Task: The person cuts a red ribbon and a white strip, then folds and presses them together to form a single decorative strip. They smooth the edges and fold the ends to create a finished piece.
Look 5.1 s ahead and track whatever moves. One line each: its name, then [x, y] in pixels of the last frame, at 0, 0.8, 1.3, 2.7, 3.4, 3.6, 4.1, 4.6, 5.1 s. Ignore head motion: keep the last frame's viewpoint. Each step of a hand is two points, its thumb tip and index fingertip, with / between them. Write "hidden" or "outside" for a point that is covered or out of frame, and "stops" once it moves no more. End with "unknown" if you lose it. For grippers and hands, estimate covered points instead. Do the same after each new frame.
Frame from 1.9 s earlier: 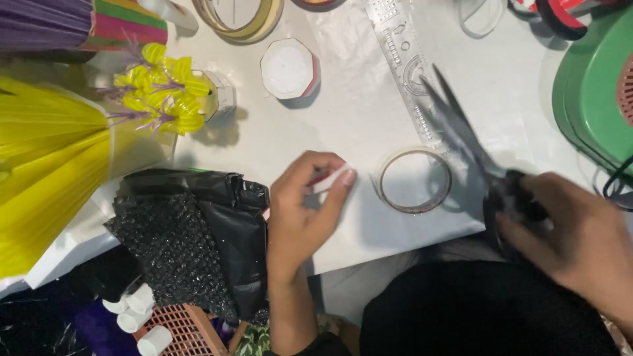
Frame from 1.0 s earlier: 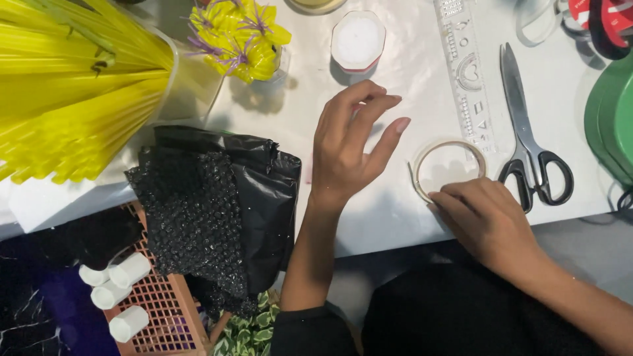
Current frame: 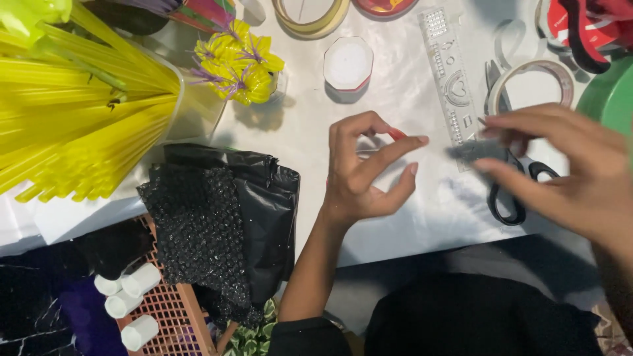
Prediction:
red ribbon strip: [395, 134] [387, 143] [409, 134] [394, 144] [390, 141] [384, 145] [371, 154] [392, 158] [407, 131]
white tape strip: [368, 151] [406, 145] [435, 140] [432, 135] [443, 156] [446, 174] [413, 178] [429, 187] [453, 190]
left hand: [412, 157]/[423, 137] [429, 176]/[442, 146] [413, 191]/[428, 136] [422, 188]/[440, 140] [427, 177]/[440, 152] [427, 180]/[445, 170] [357, 169]/[360, 137] [357, 195]/[355, 184] [386, 188]/[389, 173]
right hand: [476, 168]/[488, 117] [434, 140]/[432, 136] [432, 122]/[432, 112] [431, 152]/[437, 134] [449, 155]/[455, 148] [453, 177]/[455, 167] [448, 188]/[457, 184] [454, 188]/[467, 184] [478, 211]/[503, 214]

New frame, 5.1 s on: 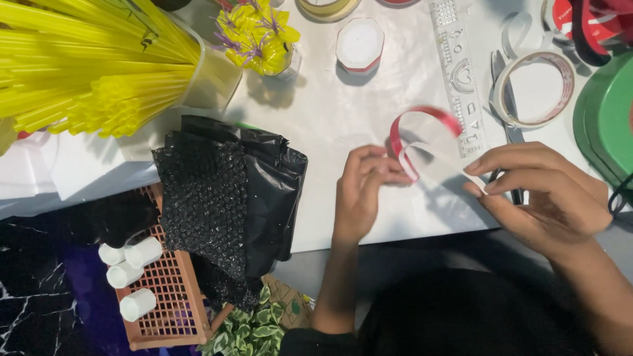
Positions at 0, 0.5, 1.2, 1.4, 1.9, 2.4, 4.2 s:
red ribbon strip: [408, 113] [442, 118] [448, 120] [446, 125] [409, 115] [413, 105] [417, 116]
white tape strip: [445, 163] [475, 167] [470, 166] [461, 165] [466, 156] [471, 159] [534, 276]
left hand: [384, 166]/[388, 154] [407, 139]/[422, 112] [422, 124]/[459, 105] [426, 132]/[460, 114] [420, 104]/[431, 86] [418, 94]/[417, 79] [411, 100]/[425, 108]
right hand: [467, 183]/[490, 185] [504, 187]/[514, 183] [505, 197]/[509, 191] [496, 199]/[504, 192] [504, 189]/[515, 183] [524, 206]/[532, 202] [586, 228]/[604, 252]

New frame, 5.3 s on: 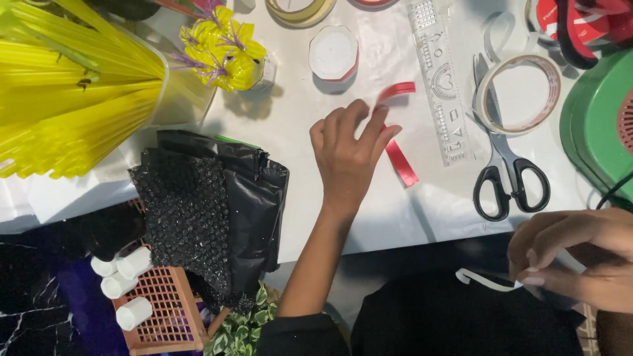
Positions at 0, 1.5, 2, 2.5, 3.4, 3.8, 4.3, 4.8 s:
red ribbon strip: [390, 140] [389, 171] [392, 139] [394, 139] [396, 151] stops
white tape strip: [492, 284] [493, 264] [482, 258] [514, 275] [497, 252] [418, 181] [401, 141] [395, 137]
left hand: [399, 123]/[380, 111] [422, 188]/[384, 146] [419, 167]/[384, 145] [431, 179]/[382, 96] [422, 209]/[385, 99] [421, 213]/[388, 106] [422, 213]/[385, 113] [420, 214]/[383, 119]
right hand: [518, 282]/[533, 265] [522, 238]/[521, 241] [519, 242]/[518, 209] outside/[632, 233] [557, 249]/[528, 225] [425, 155]/[420, 140] [401, 120]/[397, 100] [390, 106]/[386, 91]

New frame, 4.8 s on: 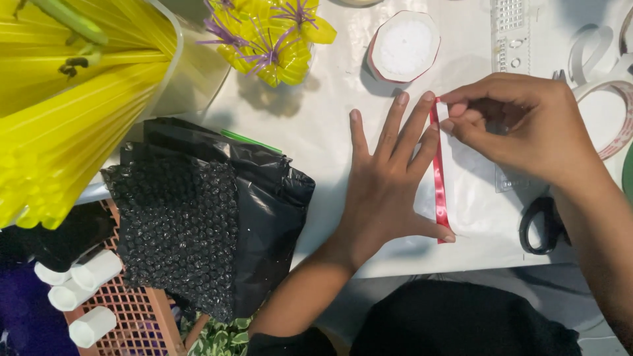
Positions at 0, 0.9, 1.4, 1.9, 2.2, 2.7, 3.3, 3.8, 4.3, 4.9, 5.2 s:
red ribbon strip: [439, 171] [438, 173] [438, 172] [437, 172] [438, 172] [442, 176] [446, 187] [445, 202] [438, 201] [434, 199] [429, 200]
white tape strip: [447, 158] [446, 161] [446, 163] [446, 164] [447, 165] [451, 166] [461, 175] [452, 189] [447, 186] [441, 185] [437, 184]
left hand: [457, 244]/[432, 134] [448, 241]/[430, 135] [449, 242]/[431, 135] [450, 242]/[430, 137] [456, 244]/[430, 137] [461, 245]/[433, 137] [442, 163]/[429, 132] [424, 141]/[424, 144] [422, 140]/[425, 138] stops
right hand: [446, 122]/[444, 103] [441, 121]/[443, 106] [440, 121]/[440, 107] [442, 121]/[437, 109] [443, 121]/[437, 107] [446, 123]/[447, 111] [451, 126]/[447, 120] [435, 149]/[433, 139] [431, 152]/[436, 150] [427, 152]/[438, 148] [427, 154]/[433, 146]

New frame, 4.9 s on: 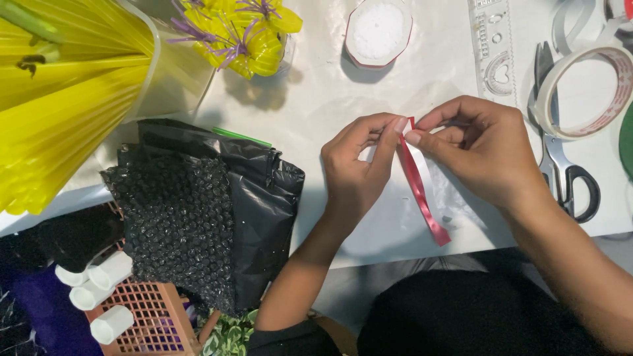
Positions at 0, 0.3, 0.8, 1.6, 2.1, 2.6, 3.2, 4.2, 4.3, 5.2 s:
red ribbon strip: [415, 183] [411, 184] [408, 180] [413, 177] [414, 176] [422, 177] [421, 177] [425, 172] [427, 168] [446, 119]
white tape strip: [421, 168] [418, 168] [415, 167] [412, 160] [415, 164] [423, 165] [420, 165] [427, 159] [430, 153] [457, 112]
left hand: [396, 126]/[402, 123] [396, 127]/[402, 120] [394, 124]/[401, 119] [383, 117]/[388, 113] [381, 115]/[384, 110] [385, 116]/[384, 116] [383, 119]/[382, 119] [389, 125]/[393, 102] [415, 148]/[391, 89] [433, 179]/[430, 118]
right hand: [407, 136]/[418, 133] [408, 139]/[414, 131] [407, 148]/[415, 134] [413, 167]/[418, 152] [439, 204]/[434, 187] [444, 194]/[440, 189] [440, 191]/[436, 189] [441, 187]/[438, 184] [443, 183]/[440, 180] [458, 152]/[458, 156]

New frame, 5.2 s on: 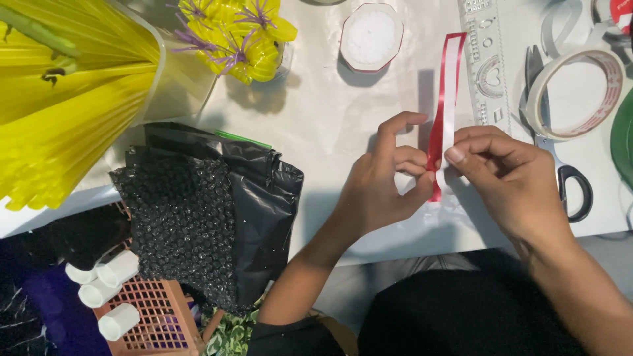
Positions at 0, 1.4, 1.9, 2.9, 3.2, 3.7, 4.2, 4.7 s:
red ribbon strip: [438, 121] [431, 128] [431, 128] [435, 134] stops
white tape strip: [449, 114] [440, 126] [440, 127] [441, 126] [442, 128] [446, 128] [449, 132] [448, 138]
left hand: [426, 179]/[422, 120] [420, 143]/[431, 132] [440, 155]/[429, 137] [457, 184]/[435, 152] [456, 186]/[434, 150] [459, 195]/[439, 140] [458, 193]/[431, 145] [455, 196]/[433, 136]
right hand: [451, 153]/[451, 157] [446, 146]/[446, 152] [449, 143]/[450, 148] [455, 146]/[449, 148] [459, 149]/[453, 151] [471, 176]/[471, 151] [472, 183]/[488, 120] [472, 202]/[460, 175]

